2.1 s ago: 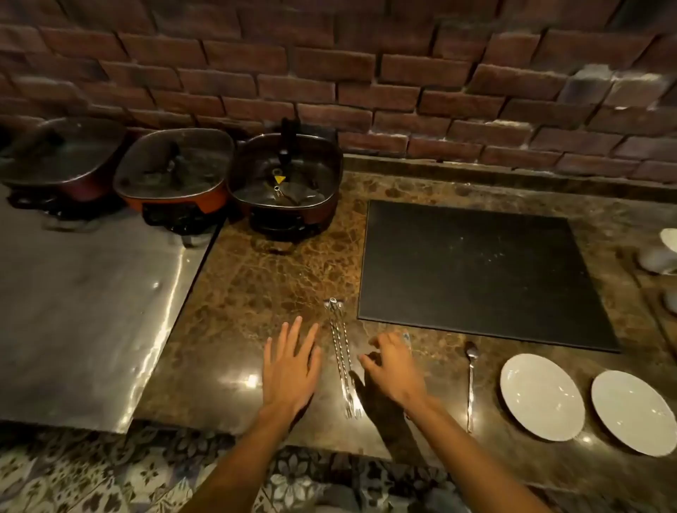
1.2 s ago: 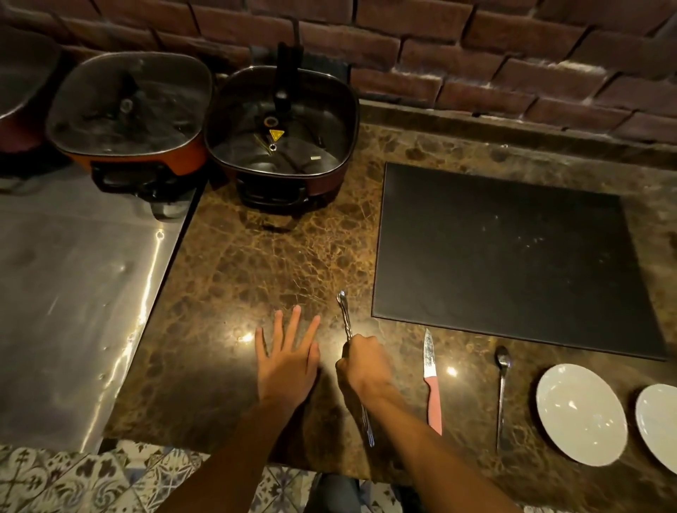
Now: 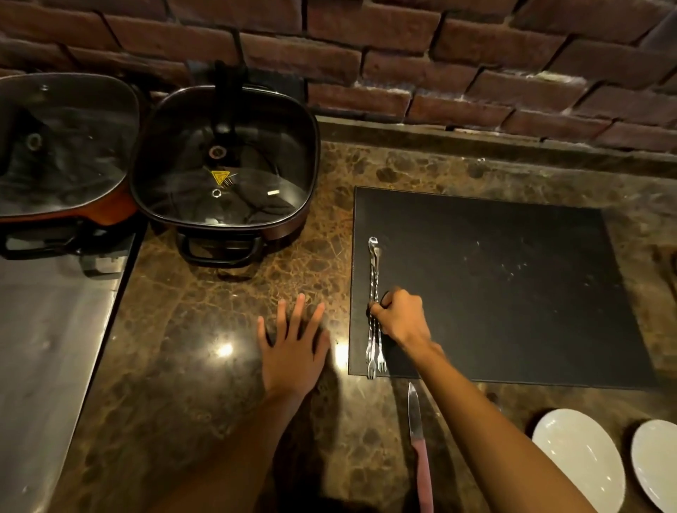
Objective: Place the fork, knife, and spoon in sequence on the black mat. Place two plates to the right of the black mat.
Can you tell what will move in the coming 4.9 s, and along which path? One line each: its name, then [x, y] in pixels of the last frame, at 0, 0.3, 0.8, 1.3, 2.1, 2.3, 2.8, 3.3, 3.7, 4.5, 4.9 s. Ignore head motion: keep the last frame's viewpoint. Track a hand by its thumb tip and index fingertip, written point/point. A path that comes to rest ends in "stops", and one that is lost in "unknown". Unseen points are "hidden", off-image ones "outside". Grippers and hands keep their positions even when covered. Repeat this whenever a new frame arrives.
pink-handled knife: [419, 446] [419, 446] [419, 447] [436, 363] [422, 309] stops
metal spoon: [495, 455] [495, 455] [495, 455] [495, 455] [495, 455] [495, 455] [491, 448] [490, 324] [485, 309] stops
left hand: [321, 333]/[317, 303] [321, 332]/[316, 304] [331, 345]/[323, 313] [332, 349]/[325, 317] [329, 345]/[324, 314] [330, 346]/[325, 315] [329, 346]/[323, 314] [327, 345]/[322, 315] [328, 346]/[322, 316] [384, 426]/[344, 389] [523, 469]/[474, 420]
right hand: [374, 305]/[384, 316] [397, 340]/[406, 352] [415, 454]/[427, 449] [428, 375]/[442, 375] [465, 365]/[476, 363] [486, 417]/[498, 411] [481, 430]/[487, 435] [480, 315]/[491, 321] [483, 304]/[490, 313] [581, 412]/[579, 403] [591, 425]/[575, 418]

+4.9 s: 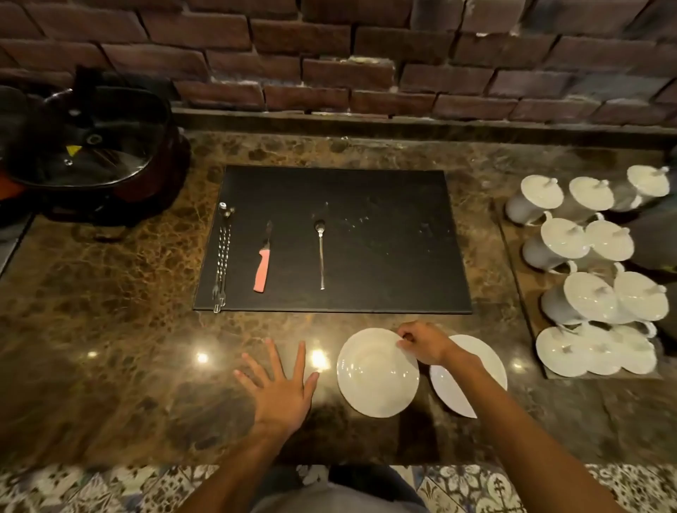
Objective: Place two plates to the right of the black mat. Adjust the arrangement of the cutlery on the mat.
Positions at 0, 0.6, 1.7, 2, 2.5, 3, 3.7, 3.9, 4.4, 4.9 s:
small white plate: [378, 372] [392, 301] [394, 212] stops
small white plate: [469, 376] [469, 376] [469, 376] [468, 376] [418, 326] [397, 278] stops
left hand: [310, 368]/[294, 341] [350, 351]/[341, 320] [357, 342]/[339, 313] [354, 347]/[340, 312] [354, 348]/[338, 314] [351, 348]/[337, 314] [295, 358]/[291, 327] [251, 347]/[250, 319] [152, 293]/[158, 272] [170, 264]/[181, 246]
right hand: [397, 341]/[392, 339] [422, 289]/[422, 297] [431, 271]/[440, 277] [463, 347]/[462, 341] [439, 304]/[437, 309] [422, 273]/[423, 273] [401, 287]/[399, 286] [367, 289]/[362, 288] [256, 272]/[254, 267] [224, 256]/[220, 251]

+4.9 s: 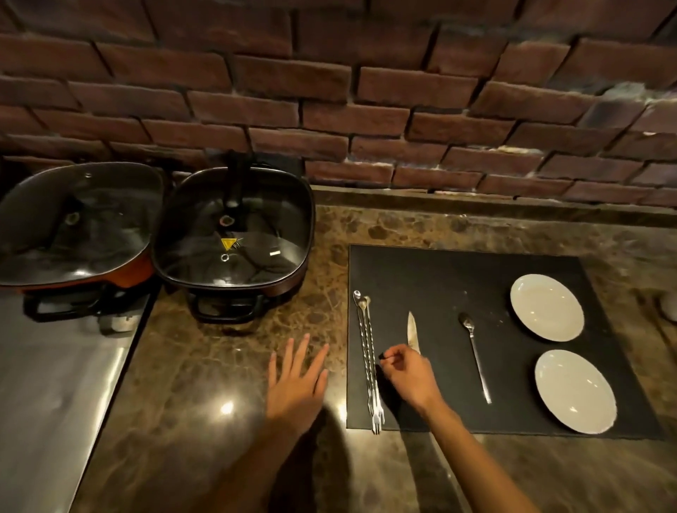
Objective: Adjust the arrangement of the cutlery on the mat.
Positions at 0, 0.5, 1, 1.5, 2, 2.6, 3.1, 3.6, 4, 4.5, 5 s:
long twisted metal fork-spoon: [371, 361] [373, 360] [399, 363] [399, 358] stops
long twisted metal fork-spoon: [369, 365] [369, 365] [369, 365] [369, 365] [369, 365] [376, 366] [379, 354] stops
right hand: [384, 365]/[384, 361] [375, 352]/[378, 351] [388, 355]/[394, 361] [400, 353]/[403, 352] [395, 349]/[401, 350] [366, 356]/[375, 356] [375, 339]/[383, 354] [380, 339]/[384, 350] [380, 341]/[381, 352] [368, 342]/[373, 348] [360, 356]/[359, 353]

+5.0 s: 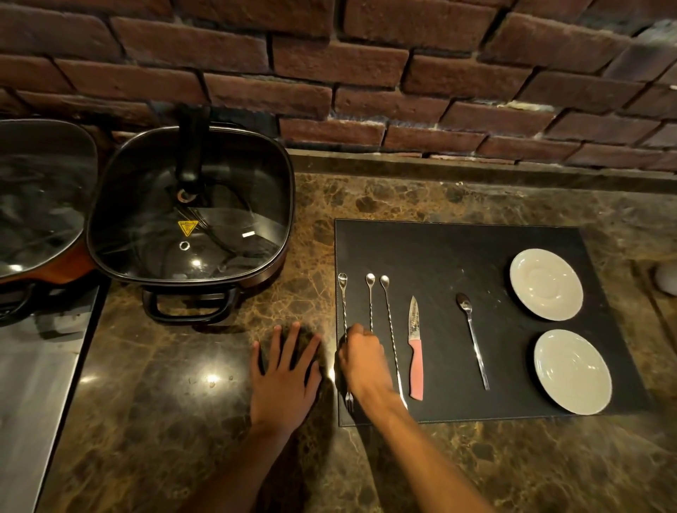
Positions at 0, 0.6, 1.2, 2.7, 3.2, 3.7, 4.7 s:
pink-handled knife: [416, 346] [416, 346] [416, 346] [416, 346] [419, 348] [450, 332] [438, 335]
right hand: [351, 350]/[350, 345] [380, 349]/[382, 338] [383, 357]/[372, 337] [403, 364]/[397, 356] [415, 365]/[425, 364] [445, 346]/[456, 347] [432, 347]/[439, 348]

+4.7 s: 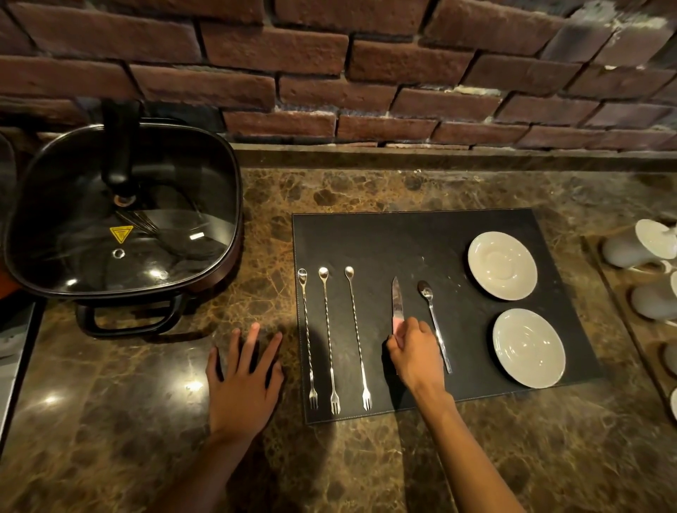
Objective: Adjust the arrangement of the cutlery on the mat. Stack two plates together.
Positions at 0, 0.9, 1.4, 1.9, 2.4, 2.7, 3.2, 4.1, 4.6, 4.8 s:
metal spoon: [437, 327] [437, 326] [439, 316] [447, 314] stops
small white plate: [529, 348] [529, 348] [529, 348] [529, 348] [529, 348] [529, 348] [529, 348] [530, 349] [524, 340] [525, 312]
left hand: [273, 368]/[271, 338] [273, 369]/[271, 337] [272, 369]/[271, 337] [273, 368]/[270, 337] [273, 370]/[274, 342] [263, 362]/[268, 341] [400, 361]/[405, 362] [511, 356]/[486, 341] [500, 345]/[493, 327] [503, 314]/[499, 295]
right hand: [393, 336]/[401, 337] [432, 341]/[444, 335] [435, 332]/[447, 332] [450, 329]/[456, 330] [446, 331]/[456, 330] [455, 345]/[462, 343] [545, 365]/[547, 351] [569, 346]/[568, 337] [569, 338]/[567, 341] [568, 313]/[563, 313]

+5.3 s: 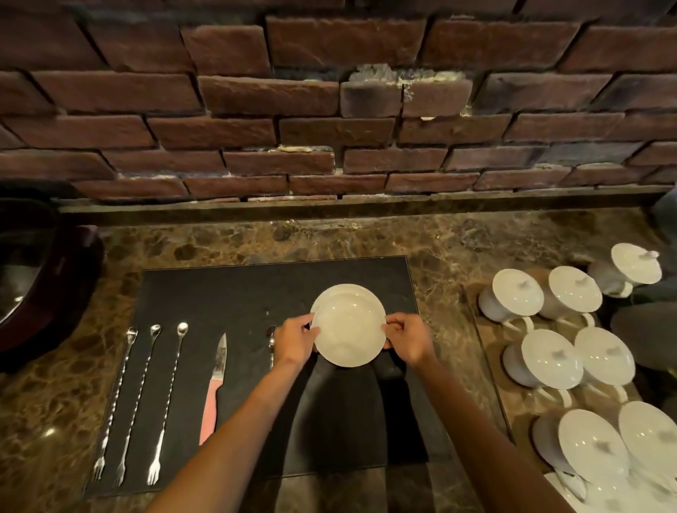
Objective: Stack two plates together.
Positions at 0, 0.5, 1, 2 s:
small white plate: [348, 322] [348, 322] [348, 325] [357, 383]
small white plate: [348, 325] [349, 320] [348, 321] [356, 377]
left hand: [315, 330]/[316, 315] [320, 320]/[314, 301] [319, 319]/[317, 318] [323, 379]/[322, 371]
right hand: [389, 328]/[384, 325] [384, 320]/[382, 321] [384, 321]/[380, 316] [395, 376]/[388, 370]

